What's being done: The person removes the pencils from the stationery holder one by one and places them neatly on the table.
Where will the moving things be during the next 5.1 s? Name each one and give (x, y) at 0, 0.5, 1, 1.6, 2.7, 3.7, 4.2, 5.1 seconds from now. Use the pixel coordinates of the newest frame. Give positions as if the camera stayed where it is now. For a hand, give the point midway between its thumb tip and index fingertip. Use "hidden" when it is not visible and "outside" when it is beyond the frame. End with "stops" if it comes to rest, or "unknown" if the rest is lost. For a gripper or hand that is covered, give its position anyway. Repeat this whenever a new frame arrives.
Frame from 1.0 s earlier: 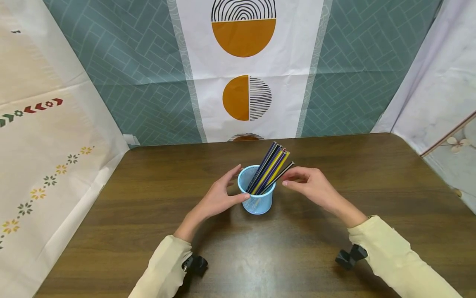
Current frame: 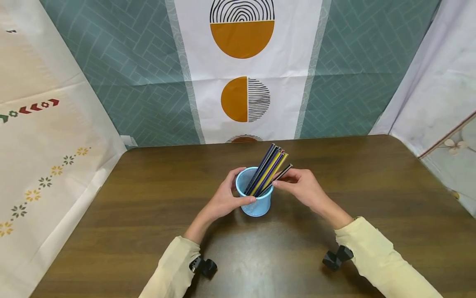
black pencil with eraser: (274, 182) (272, 182) (271, 179) (269, 178) (275, 161) (291, 157) (300, 162) (294, 177)
right hand: (272, 182) (271, 183) (272, 178) (269, 178) (272, 156) (285, 143) (291, 148) (290, 160)

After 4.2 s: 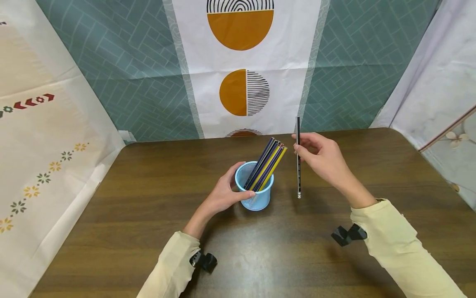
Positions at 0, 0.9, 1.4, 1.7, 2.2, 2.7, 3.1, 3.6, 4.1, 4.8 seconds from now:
black pencil with eraser: (299, 157) (293, 172) (293, 184) (293, 185) (292, 189) stops
right hand: (291, 143) (289, 154) (287, 164) (288, 167) (287, 171) (287, 173) (287, 173) (287, 173) (287, 173) (279, 169)

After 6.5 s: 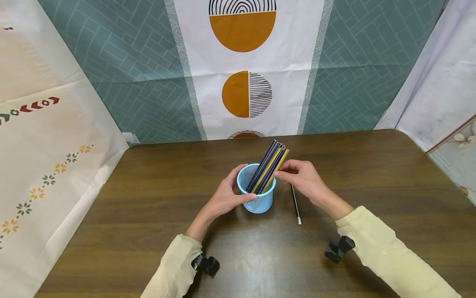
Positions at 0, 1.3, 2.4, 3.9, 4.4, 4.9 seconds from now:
yellow pencil with eraser: (272, 175) (275, 171) (277, 164) (282, 148) (285, 150) (290, 154)
right hand: (274, 173) (275, 170) (277, 158) (281, 142) (283, 142) (286, 145)

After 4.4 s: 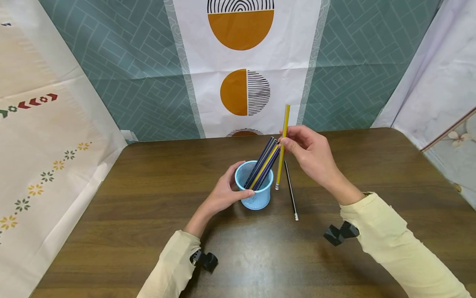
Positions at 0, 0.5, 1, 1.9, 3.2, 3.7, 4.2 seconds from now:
yellow pencil with eraser: (283, 147) (287, 152) (293, 158) (300, 176) (302, 188) stops
right hand: (280, 139) (284, 142) (290, 145) (294, 159) (295, 174) stops

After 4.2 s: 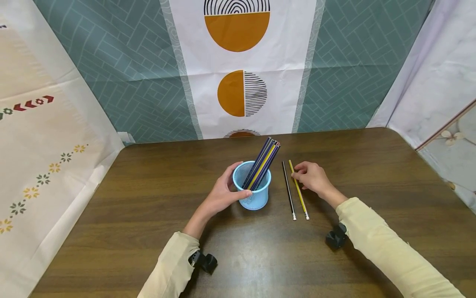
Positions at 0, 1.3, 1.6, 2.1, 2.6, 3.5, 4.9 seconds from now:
dark blue pencil with eraser: hidden (265, 170) (265, 170) (265, 170) (265, 170) (267, 171) (272, 162)
right hand: (292, 173) (281, 167) (275, 167) (271, 165) (267, 167) (269, 165) (275, 153)

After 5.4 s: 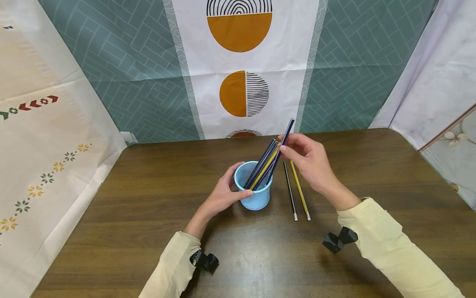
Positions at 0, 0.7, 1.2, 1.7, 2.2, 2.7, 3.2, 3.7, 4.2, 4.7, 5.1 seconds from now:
dark blue pencil with eraser: (280, 152) (283, 146) (287, 152) (296, 157) (302, 161) (307, 171) (310, 178) (310, 185) (311, 188) (309, 189) (307, 190)
right hand: (278, 145) (281, 136) (284, 140) (291, 142) (295, 146) (302, 153) (303, 160) (304, 169) (304, 173) stops

